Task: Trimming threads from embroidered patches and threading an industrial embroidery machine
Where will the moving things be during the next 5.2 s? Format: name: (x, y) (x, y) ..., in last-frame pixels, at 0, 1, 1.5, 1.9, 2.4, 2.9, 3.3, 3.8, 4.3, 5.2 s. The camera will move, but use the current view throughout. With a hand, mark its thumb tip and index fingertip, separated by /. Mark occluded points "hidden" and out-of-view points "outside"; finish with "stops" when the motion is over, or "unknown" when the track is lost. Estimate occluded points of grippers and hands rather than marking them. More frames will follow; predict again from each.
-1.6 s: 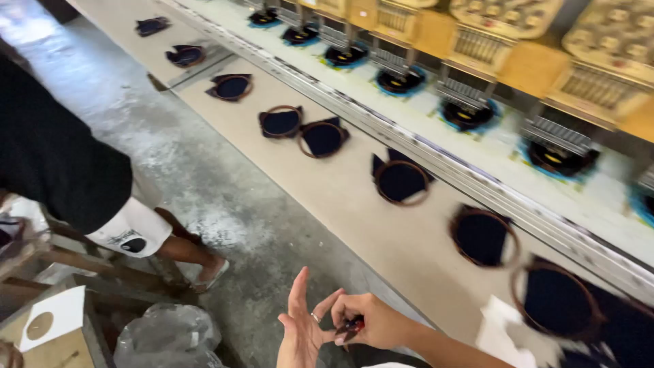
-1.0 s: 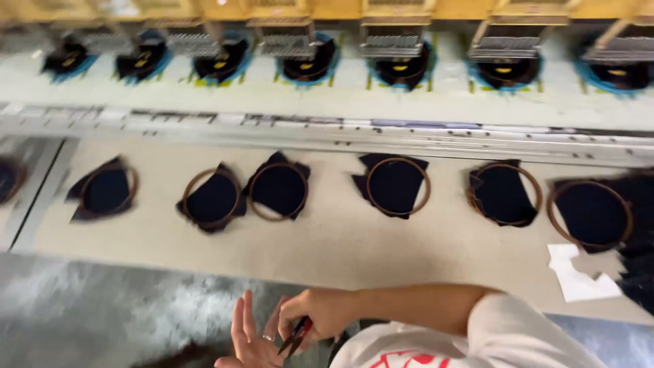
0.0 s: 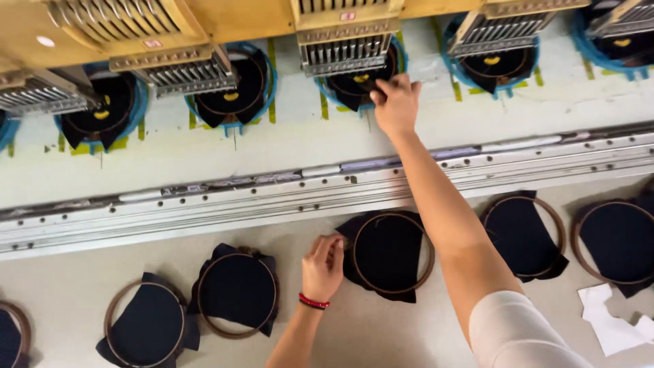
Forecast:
red and blue thread snips: (376, 88) (375, 81) (418, 131) (413, 134) (413, 134) (417, 135) (395, 155) (397, 188) stops
thin yellow embroidery thread: hidden hidden hidden hidden hidden (370, 88) (369, 96) (370, 88) (367, 66) (371, 45)
left hand: (339, 243)/(343, 240) (342, 244)/(346, 242) (341, 237)/(344, 234) (365, 96)/(371, 85) outside (367, 116)/(369, 118) (364, 134)/(366, 133) (366, 132)/(368, 132) (364, 71)/(369, 75) (359, 46)/(363, 49)
right hand: (376, 90)/(376, 81) (367, 83)/(371, 74) (415, 138)/(424, 128) (408, 139)/(417, 131) (411, 141)/(418, 131) (413, 139)/(415, 132) (388, 159)/(390, 147) (387, 183)/(384, 157) (369, 67)/(370, 61) (375, 32)/(377, 37)

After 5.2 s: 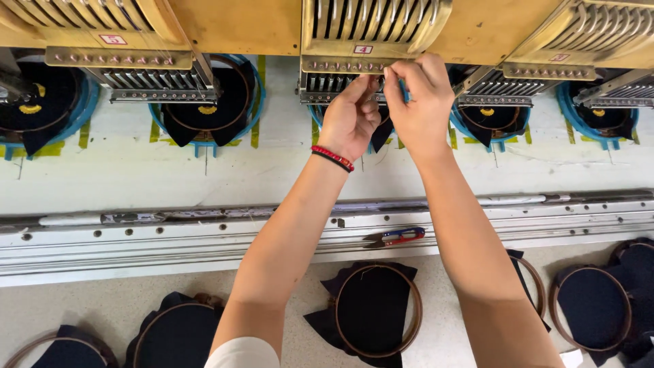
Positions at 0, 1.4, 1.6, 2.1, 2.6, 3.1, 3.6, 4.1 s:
thin yellow embroidery thread: (381, 78) (367, 104) (364, 108) (368, 127) (361, 117) stops
left hand: (364, 75)/(368, 79) (358, 105)/(361, 112) (360, 110)/(364, 118) (351, 124)/(363, 117) (354, 121)/(363, 110) stops
right hand: (392, 67)/(393, 73) (372, 98)/(371, 100) (373, 98)/(369, 91) (375, 129)/(374, 129) (367, 118)/(366, 116) stops

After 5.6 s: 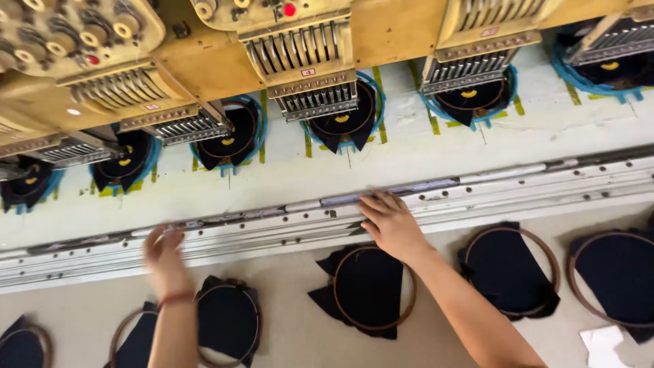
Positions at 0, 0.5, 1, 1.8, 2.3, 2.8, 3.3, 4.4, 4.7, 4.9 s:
red and blue thread snips: (363, 227) (448, 306) outside outside outside outside outside outside outside outside
right hand: (363, 224)/(359, 209) (387, 232)/(383, 221) outside outside outside outside outside outside outside outside

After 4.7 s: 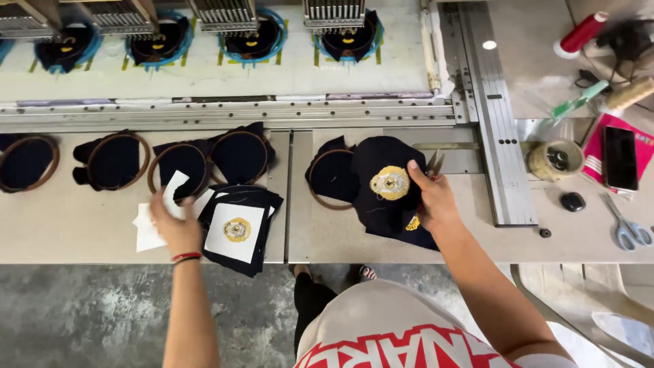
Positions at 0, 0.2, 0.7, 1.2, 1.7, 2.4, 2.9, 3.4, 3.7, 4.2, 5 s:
red and blue thread snips: (434, 167) (413, 175) (402, 223) (414, 211) (417, 212) (414, 218) (409, 224) (421, 227) (418, 230) (417, 213) (410, 211)
navy fabric panel with gold emblem: (389, 185) (375, 206) (370, 215) (377, 212) (394, 217) (404, 218) (396, 225) (393, 224) (398, 222) (401, 221) (395, 208)
left hand: (192, 200)/(167, 190) (309, 194)/(304, 175) (342, 209)/(347, 223) (343, 203)/(352, 206) (363, 205)/(373, 204) (372, 207)/(384, 202) (369, 209)/(380, 211) (362, 210)/(373, 208) (368, 210)/(379, 204) (371, 212)/(380, 203) (367, 214)/(375, 208)
right hand: (403, 155)/(409, 177) (380, 171)/(392, 188) (380, 234)/(374, 224) (412, 216)/(406, 195) (412, 220)/(416, 204) (406, 220)/(410, 209) (402, 228)/(407, 217) (418, 232)/(419, 220) (411, 233)/(410, 224) (408, 218)/(413, 204) (406, 215)/(412, 202)

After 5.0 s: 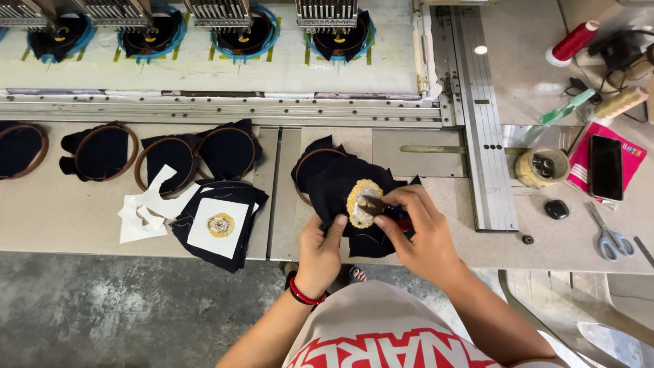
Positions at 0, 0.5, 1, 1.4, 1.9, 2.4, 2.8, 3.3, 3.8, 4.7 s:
red and blue thread snips: (384, 210) (391, 217) (390, 212) (393, 212) (392, 219) (415, 198) (425, 195) (432, 206) (412, 217) (385, 235)
navy fabric panel with gold emblem: (361, 204) (359, 202) (361, 199) (362, 203) (364, 205) (361, 210) (365, 193) (371, 210) (367, 233) (367, 244)
left hand: (343, 212)/(351, 206) (341, 210)/(350, 206) (347, 207)/(356, 209) (352, 210)/(362, 208) (353, 214)/(363, 205) (341, 215)/(353, 217) (311, 212)/(329, 181) (348, 203)/(340, 194) (338, 227)/(334, 220) (343, 236)/(339, 214)
right hand: (380, 214)/(386, 201) (383, 221)/(392, 208) (384, 217)/(393, 204) (386, 215)/(391, 207) (383, 221)/(389, 212) (420, 179)/(405, 193) (382, 194)/(402, 202) (381, 213)/(403, 221) (412, 224)/(419, 192) (389, 234)/(383, 215)

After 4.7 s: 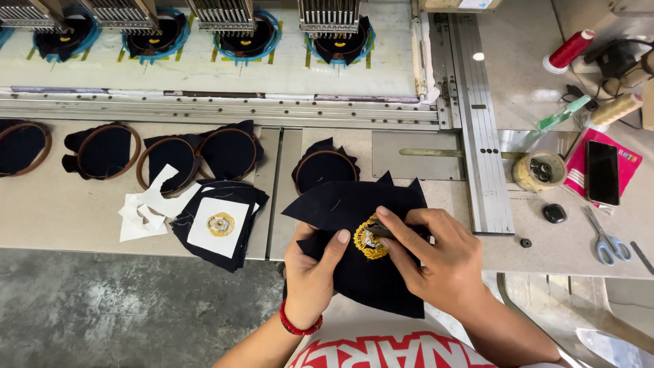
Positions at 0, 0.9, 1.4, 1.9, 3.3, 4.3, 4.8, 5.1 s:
red and blue thread snips: (383, 232) (390, 241) (386, 232) (383, 232) (387, 238) (390, 233) (397, 241) (411, 225)
navy fabric panel with gold emblem: (366, 241) (370, 250) (371, 245) (370, 239) (371, 248) (380, 248) (381, 249) (384, 256)
left hand: (342, 233)/(338, 212) (347, 233)/(346, 216) (348, 230)/(346, 212) (355, 231)/(353, 239) (352, 232)/(356, 233) (364, 228)/(371, 230) (362, 228)/(359, 245) (365, 229)/(372, 234)
right hand: (387, 232)/(382, 212) (397, 237)/(381, 218) (394, 233)/(380, 215) (395, 225)/(377, 215) (389, 237)/(385, 217) (385, 241)/(378, 214) (398, 239)/(383, 228) (408, 226)/(385, 227)

